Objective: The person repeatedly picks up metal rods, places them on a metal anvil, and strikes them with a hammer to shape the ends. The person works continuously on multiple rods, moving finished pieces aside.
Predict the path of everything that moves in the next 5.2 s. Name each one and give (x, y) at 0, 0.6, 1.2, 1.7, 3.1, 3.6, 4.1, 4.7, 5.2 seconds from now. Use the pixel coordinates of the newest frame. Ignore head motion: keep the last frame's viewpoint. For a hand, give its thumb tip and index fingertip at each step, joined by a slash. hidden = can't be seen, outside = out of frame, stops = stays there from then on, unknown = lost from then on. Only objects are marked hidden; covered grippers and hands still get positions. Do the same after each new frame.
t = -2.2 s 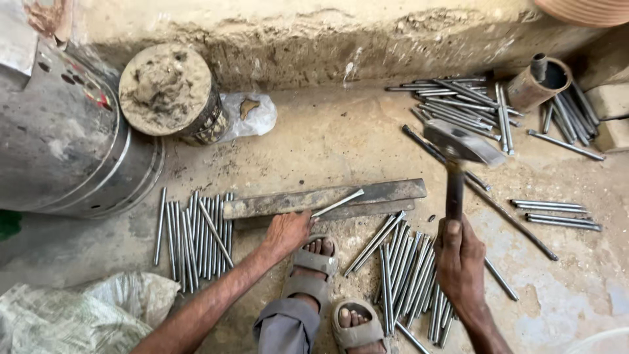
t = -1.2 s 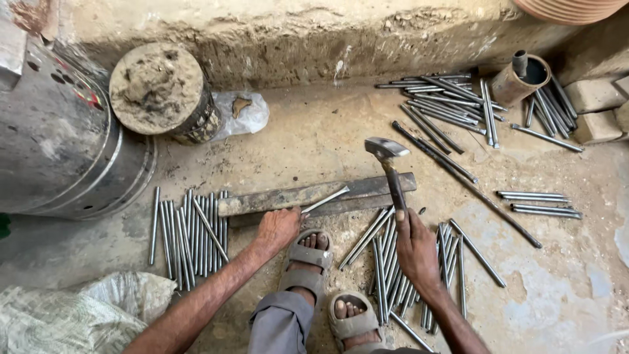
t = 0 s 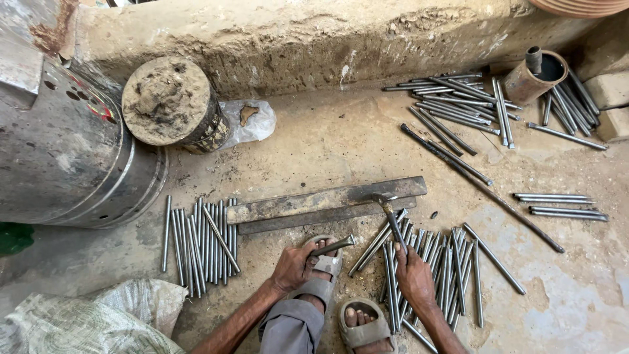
hammer: (392, 220) (394, 216) (383, 200) (393, 205) (399, 206) (391, 208) (407, 207) (368, 232) (399, 219)
short steel rod: (324, 250) (334, 212) (336, 211) (334, 212) (339, 213) (338, 212) (338, 213) (338, 213) (343, 209)
left hand: (320, 255)/(321, 246) (320, 224)/(309, 226) (320, 225)/(308, 226) (317, 223)/(309, 224) (322, 229)/(315, 229) (320, 230)/(314, 228) (321, 229)/(314, 227) (321, 228)/(314, 225) (327, 225)/(319, 213)
right hand: (401, 247)/(408, 248) (403, 245)/(408, 249) (401, 231)/(402, 236) (407, 234)/(410, 242) (412, 242)/(412, 239) (406, 244)/(402, 246) (410, 240)/(405, 242) (384, 258)/(389, 261) (410, 253)/(405, 261)

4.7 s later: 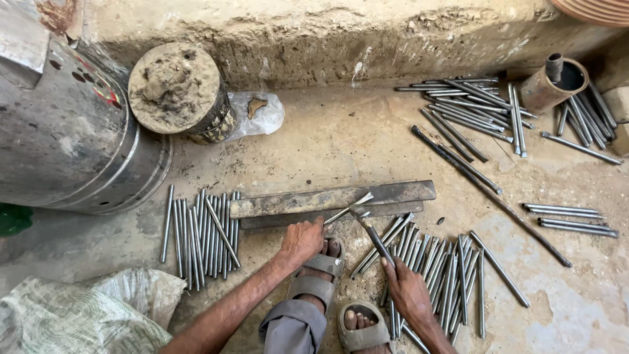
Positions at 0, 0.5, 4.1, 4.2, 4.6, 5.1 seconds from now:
hammer: (372, 234) (404, 223) hidden hidden (421, 263) (421, 264)
short steel rod: (223, 233) (223, 233) (221, 234) (225, 231) (278, 215) (327, 233)
left hand: (325, 228)/(318, 224) (331, 224)/(323, 212) (220, 216)/(208, 221) (220, 216)/(214, 219) (258, 213)/(262, 214) (321, 232)/(321, 226)
right hand: (388, 261)/(392, 264) (413, 258)/(407, 265) unknown

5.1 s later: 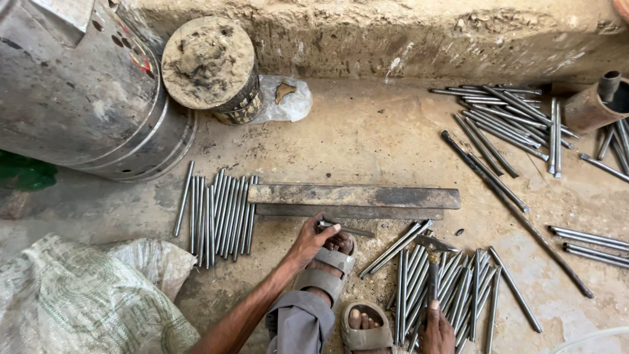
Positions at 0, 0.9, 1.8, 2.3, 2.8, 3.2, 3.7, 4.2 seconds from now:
hammer: (433, 272) (414, 271) (417, 269) stops
short steel rod: (344, 229) (346, 251) (352, 253) (362, 248) (377, 213) (377, 216) (375, 205) (374, 203)
left hand: (337, 227)/(337, 221) (334, 256)/(322, 237) (344, 263)/(335, 255) (344, 261)/(339, 243) (361, 225)/(349, 208) (360, 230)/(356, 233) (358, 215)/(351, 213) (355, 212)/(343, 211)
right hand: (435, 302)/(420, 311) (420, 299)/(409, 312) (421, 293)/(407, 302) (423, 293)/(408, 304) (426, 294)/(410, 306) stops

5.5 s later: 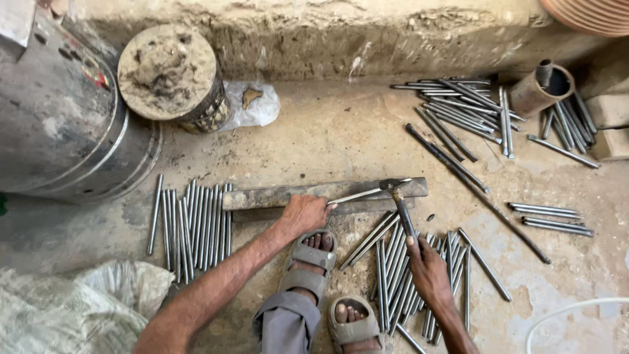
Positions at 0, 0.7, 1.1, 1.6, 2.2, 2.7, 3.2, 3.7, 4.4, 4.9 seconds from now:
hammer: (402, 208) (435, 188) (409, 202) (410, 209) (404, 212) (394, 209) (383, 213) (392, 204) (438, 173) (409, 197)
short steel rod: (349, 199) (346, 197) (346, 196) (345, 195) (342, 196) (339, 192) (334, 198) stops
left hand: (331, 208)/(318, 209) (327, 206)/(317, 206) (328, 204)/(316, 204) (324, 204)/(316, 204) (324, 210)/(317, 197) (323, 204)/(314, 195) (315, 208)/(306, 208) (320, 206)/(306, 207) (316, 208)/(308, 208) (315, 204)/(306, 205)
right hand: (411, 239)/(411, 247) (440, 230)/(433, 239) (413, 230)/(417, 230) (412, 238)/(418, 239) (409, 241)/(413, 241) (401, 239)/(406, 241) (389, 241)/(393, 244) (401, 231)/(398, 240) (438, 218)/(433, 225) (417, 232)/(415, 227)

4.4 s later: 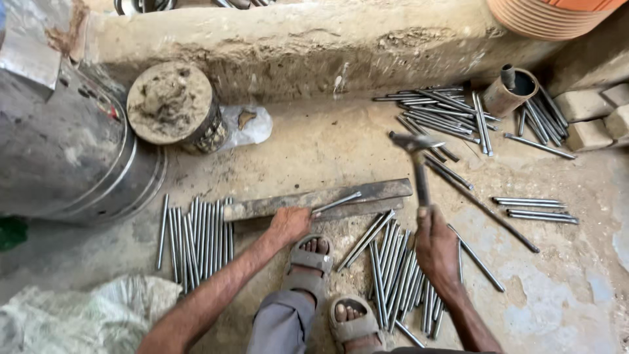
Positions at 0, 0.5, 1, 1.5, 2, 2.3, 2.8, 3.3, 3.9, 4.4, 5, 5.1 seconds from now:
hammer: (420, 175) (396, 200) (381, 213) (381, 219) (382, 218) (382, 219) (384, 218) (381, 218) (418, 201) (402, 200) (382, 204) (388, 196)
short steel rod: (331, 206) (328, 206) (323, 209) (328, 230) (329, 230) (331, 231) (333, 212) stops
left hand: (312, 217)/(304, 218) (311, 213)/(302, 215) (311, 218)/(298, 222) (308, 242)/(307, 235) (319, 240)/(323, 230) (323, 242)/(326, 231) (319, 222)/(313, 214) (321, 228)/(314, 228) (321, 231)/(314, 229) (319, 231)/(314, 226) stops
right hand: (423, 216)/(420, 224) (406, 232)/(405, 228) (388, 234)/(394, 240) (387, 242)/(389, 249) (387, 240)/(385, 254) (387, 241)/(385, 254) (388, 239)/(386, 255) (386, 243)/(394, 245) (410, 233)/(407, 236) (404, 233)/(403, 238) (396, 223)/(402, 231) (399, 219)/(406, 227)

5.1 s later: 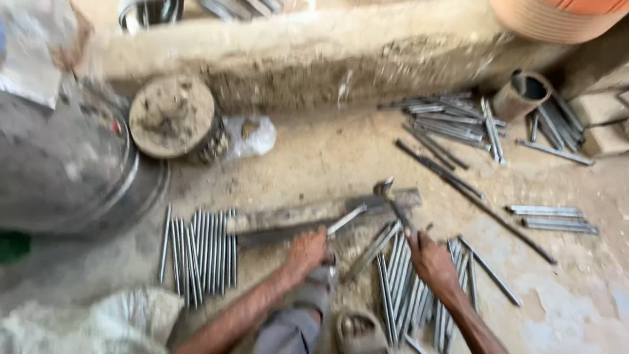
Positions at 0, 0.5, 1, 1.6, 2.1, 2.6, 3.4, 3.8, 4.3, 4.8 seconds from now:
hammer: (396, 207) (408, 217) (403, 223) (394, 229) (393, 229) (397, 228) (389, 213) (385, 221) (403, 216) (394, 234)
short steel rod: (341, 222) (340, 226) (340, 226) (326, 269) (335, 268) (338, 220) (342, 219) (339, 222) (343, 223) (344, 225)
left hand: (322, 242)/(319, 236) (321, 242)/(317, 238) (323, 241)/(319, 238) (327, 279)/(322, 268) (331, 275)/(326, 274) (327, 237)/(321, 235) (330, 237)/(321, 236) (328, 237)/(321, 236) (331, 237)/(321, 238) (333, 237)/(325, 233)
right hand: (408, 232)/(415, 239) (415, 248)/(416, 256) (411, 254)/(416, 255) (401, 256)/(407, 257) (401, 255)/(407, 257) (402, 253)/(402, 266) (407, 244)/(408, 249) (402, 250)/(406, 256) (413, 246)/(410, 258) (409, 267)/(409, 272)

